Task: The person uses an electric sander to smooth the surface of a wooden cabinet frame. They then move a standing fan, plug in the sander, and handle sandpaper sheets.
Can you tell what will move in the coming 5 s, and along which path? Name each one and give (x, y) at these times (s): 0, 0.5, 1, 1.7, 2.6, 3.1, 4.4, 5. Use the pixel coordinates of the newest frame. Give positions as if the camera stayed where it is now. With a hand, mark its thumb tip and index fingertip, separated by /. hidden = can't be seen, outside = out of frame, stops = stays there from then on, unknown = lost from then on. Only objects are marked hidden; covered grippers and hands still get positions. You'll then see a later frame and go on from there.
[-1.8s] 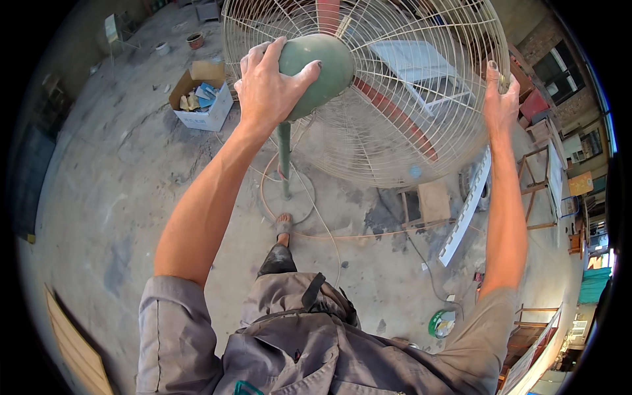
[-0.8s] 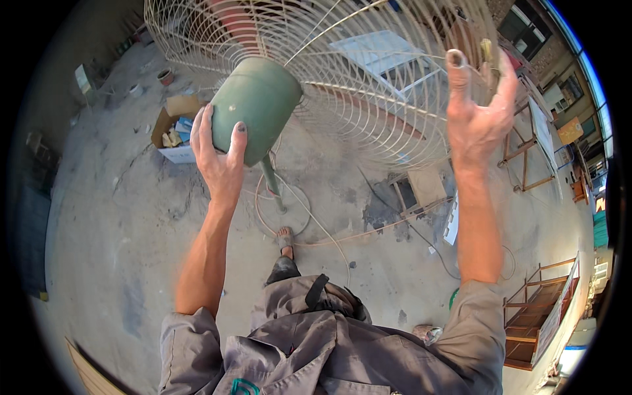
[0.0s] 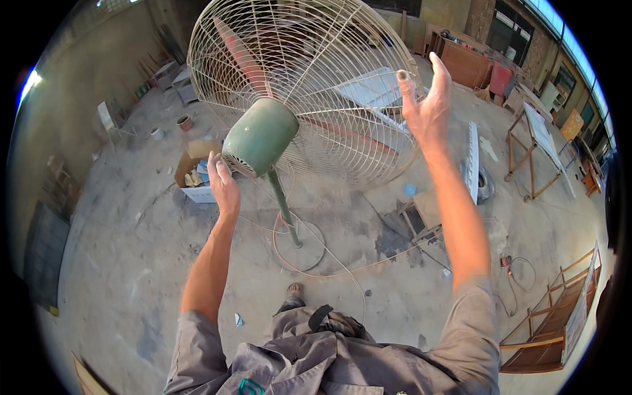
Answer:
green standing fan with wire cage: (262, 135) (267, 136) (273, 123) (276, 121) (264, 142) (254, 149) (321, 175) (326, 166)
left hand: (229, 163)/(216, 154) (283, 180)/(276, 175) (284, 169)/(284, 169) (281, 171)/(280, 169) (266, 192)/(265, 187) (260, 194)/(259, 192) (287, 212)/(297, 204) (289, 207)/(295, 196)
right hand: (399, 81)/(432, 61) (344, 359)/(351, 360) (262, 394)/(262, 394) (216, 379)/(220, 382) (220, 371)/(222, 372) (222, 368)/(223, 367) (253, 358)/(254, 361) (253, 362)/(254, 365)

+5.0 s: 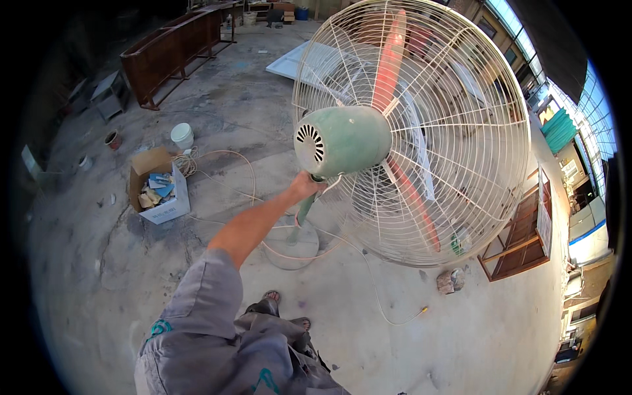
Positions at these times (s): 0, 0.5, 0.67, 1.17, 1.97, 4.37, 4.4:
green standing fan with wire cage: (345, 140) (358, 153) (369, 165) (373, 164) (350, 137) (302, 116) (297, 113)
left hand: (325, 186)/(324, 175) (329, 190)/(329, 179) (330, 197)/(330, 187) (326, 192)/(330, 180) (303, 76)/(301, 69) outside outside
right hand: (327, 355)/(326, 358) (309, 357)/(307, 360) (299, 357)/(300, 358) (292, 335)/(292, 336) (363, 120)/(385, 119) (303, 136)/(329, 124) (303, 137)/(329, 126)

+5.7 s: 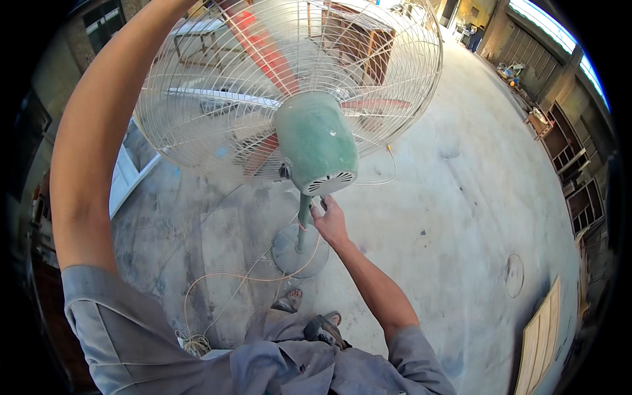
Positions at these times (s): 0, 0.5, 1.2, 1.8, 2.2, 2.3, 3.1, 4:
green standing fan with wire cage: (316, 141) (343, 147) (358, 151) (332, 148) (335, 153) (334, 153) (334, 149) (333, 160)
left hand: outside (231, 111)/(233, 94) (276, 228)/(274, 221) (286, 176)/(280, 180) (289, 179)/(284, 185) (289, 179)/(284, 185) (276, 172)/(274, 177) (280, 178)/(279, 180)
right hand: (314, 208)/(320, 195) (304, 188)/(307, 185) (304, 187)/(307, 189) (299, 195)/(300, 186) (295, 198)/(296, 190) (293, 197)/(296, 189) (295, 185)/(300, 177) (291, 198)/(299, 187)

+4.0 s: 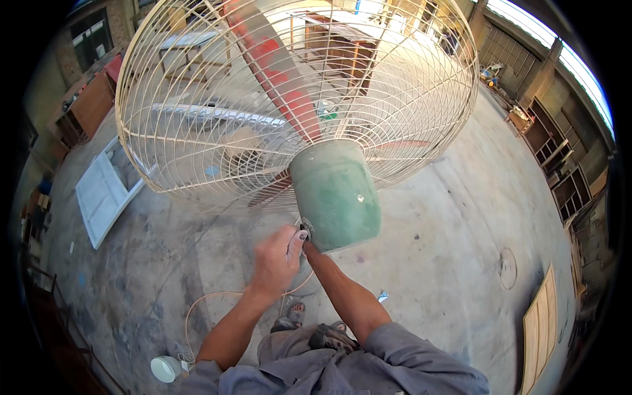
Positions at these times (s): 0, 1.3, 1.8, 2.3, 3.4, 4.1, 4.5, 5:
green standing fan with wire cage: (335, 193) (319, 186) (321, 181) (329, 165) stops
left hand: (301, 235)/(298, 235) (289, 221)/(291, 235) (270, 211)/(275, 224) (260, 262)/(270, 269) (367, 277)/(366, 280) (383, 195)/(372, 199) (379, 187)/(371, 187) (384, 189)/(376, 193)
right hand: (293, 230)/(299, 217) (305, 250)/(313, 235) (396, 381)/(395, 382) (386, 321)/(385, 324) (441, 241)/(441, 245) (404, 177)/(404, 180) (387, 186)/(390, 185) (380, 174)/(379, 176)

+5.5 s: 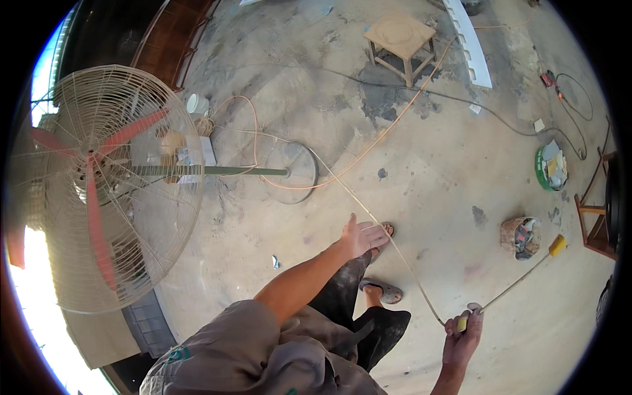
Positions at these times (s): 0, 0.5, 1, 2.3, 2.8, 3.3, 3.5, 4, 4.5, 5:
white power cord with yellow plug: (557, 246) (483, 237) (491, 59) hidden hidden hidden hidden hidden hidden (538, 13)
left hand: (357, 216)/(374, 226) (389, 170)/(392, 170) (374, 125)/(375, 120) (345, 115)/(349, 112) (499, 123)/(503, 123) (488, 116)/(496, 121) (488, 113)/(496, 119) (578, 113)/(581, 124) (507, 69)/(512, 75) (540, 23)/(545, 33)
right hand: (481, 310)/(474, 305) (512, 245)/(503, 250) (535, 150)/(528, 164) unknown

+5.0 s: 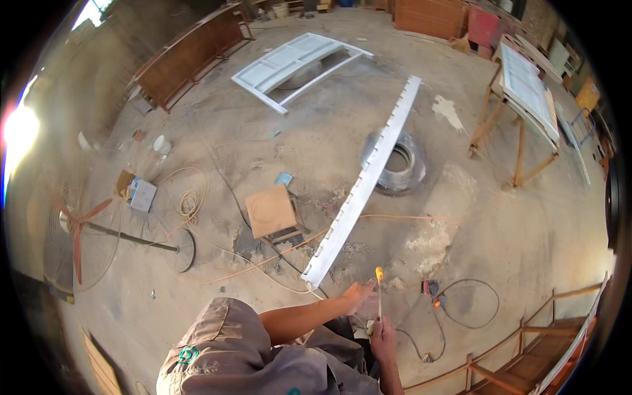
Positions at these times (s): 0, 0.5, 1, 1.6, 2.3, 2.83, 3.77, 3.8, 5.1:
white power cord with yellow plug: (379, 274) (417, 269) (386, 313) (383, 312) (403, 314) (430, 307) stops
left hand: (369, 284)/(373, 291) (417, 279)/(414, 280) (385, 316)/(385, 307) (381, 317)/(383, 306) (402, 317)/(403, 310) (428, 309)/(428, 304) (422, 309)/(423, 302) stops
right hand: (378, 322)/(375, 321) (386, 330)/(387, 326) (438, 344)/(436, 346) (433, 312)/(440, 308) (444, 315)/(439, 316) (445, 310)/(440, 315) (442, 306)/(435, 308) (443, 305)/(435, 307) (438, 312)/(436, 312)

